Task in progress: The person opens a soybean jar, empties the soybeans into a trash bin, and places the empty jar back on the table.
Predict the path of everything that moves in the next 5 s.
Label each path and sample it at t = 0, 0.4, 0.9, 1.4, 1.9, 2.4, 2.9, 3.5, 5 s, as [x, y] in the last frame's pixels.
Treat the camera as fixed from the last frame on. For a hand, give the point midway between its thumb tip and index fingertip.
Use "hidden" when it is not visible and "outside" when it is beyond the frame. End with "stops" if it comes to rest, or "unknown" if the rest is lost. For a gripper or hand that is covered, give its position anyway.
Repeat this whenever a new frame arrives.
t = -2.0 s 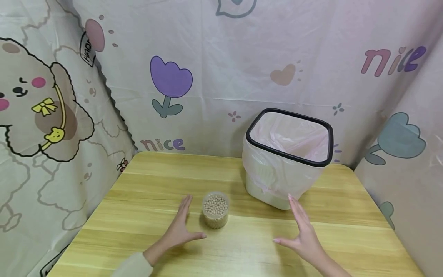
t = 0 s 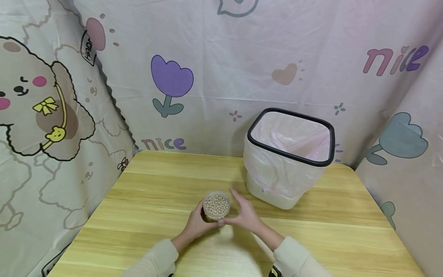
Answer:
clear plastic soybean jar: [217, 211] [217, 210] [221, 212] [223, 213] [224, 215] stops
round translucent jar lid: [217, 204] [217, 204] [223, 207] [226, 207] [228, 208] [226, 208] [226, 208] [229, 207] [231, 207]
left hand: [211, 212] [212, 213] [217, 215] [221, 215] [223, 218] [222, 218] [222, 218] [224, 216] [226, 217]

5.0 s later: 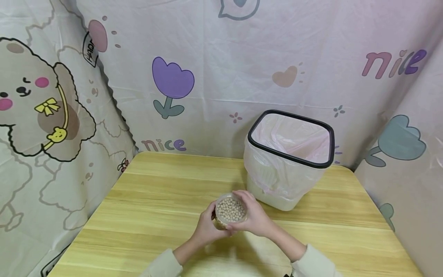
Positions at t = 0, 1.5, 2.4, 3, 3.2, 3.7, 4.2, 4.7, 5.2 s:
clear plastic soybean jar: [228, 214] [228, 217] [223, 213] [219, 209] [219, 208] [220, 206] [220, 205] [220, 203] [219, 198]
round translucent jar lid: [231, 209] [233, 211] [245, 206] [257, 214] [258, 221] [264, 226] stops
left hand: [226, 218] [227, 221] [220, 218] [215, 211] [214, 210] [215, 210] [215, 208] [215, 206] [213, 202]
right hand: [226, 211] [228, 213] [240, 209] [252, 217] [253, 225] [258, 229] [260, 231] [260, 232] [261, 226]

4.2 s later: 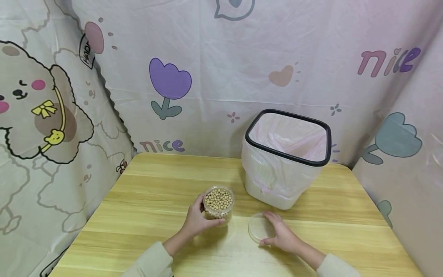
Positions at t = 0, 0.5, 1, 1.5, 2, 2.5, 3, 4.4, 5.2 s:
clear plastic soybean jar: [219, 205] [219, 203] [218, 198] [216, 189] [215, 174] [214, 160] [217, 145] [234, 124] [241, 123]
left hand: [213, 207] [214, 206] [212, 202] [211, 193] [209, 178] [208, 163] [210, 147] [227, 126] [234, 125]
right hand: [259, 230] [258, 231] [259, 225] [261, 209] [262, 194] [276, 170] [297, 142] unknown

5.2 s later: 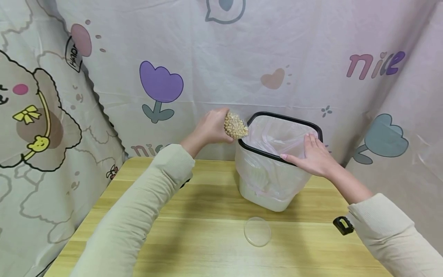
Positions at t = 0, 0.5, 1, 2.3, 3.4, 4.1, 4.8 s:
clear plastic soybean jar: [234, 126] [237, 127] [237, 126] [241, 126] [247, 126] [252, 127] [253, 126]
left hand: [226, 128] [228, 126] [229, 124] [234, 122] [238, 120] [242, 120] [260, 117]

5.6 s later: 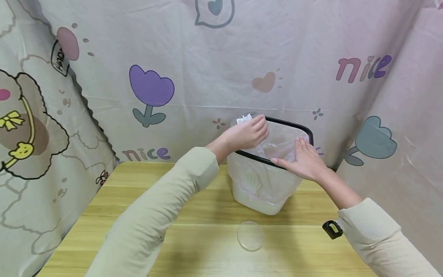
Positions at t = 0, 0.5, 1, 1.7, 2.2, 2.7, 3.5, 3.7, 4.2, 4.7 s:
clear plastic soybean jar: [249, 131] [249, 130] [241, 126] [216, 125] [208, 139] [206, 159] [207, 192] [210, 203] [212, 217] [215, 226]
left hand: [262, 127] [259, 125] [234, 119] [211, 125] [203, 142] [201, 164] [202, 198] [205, 207] [208, 222] [211, 231]

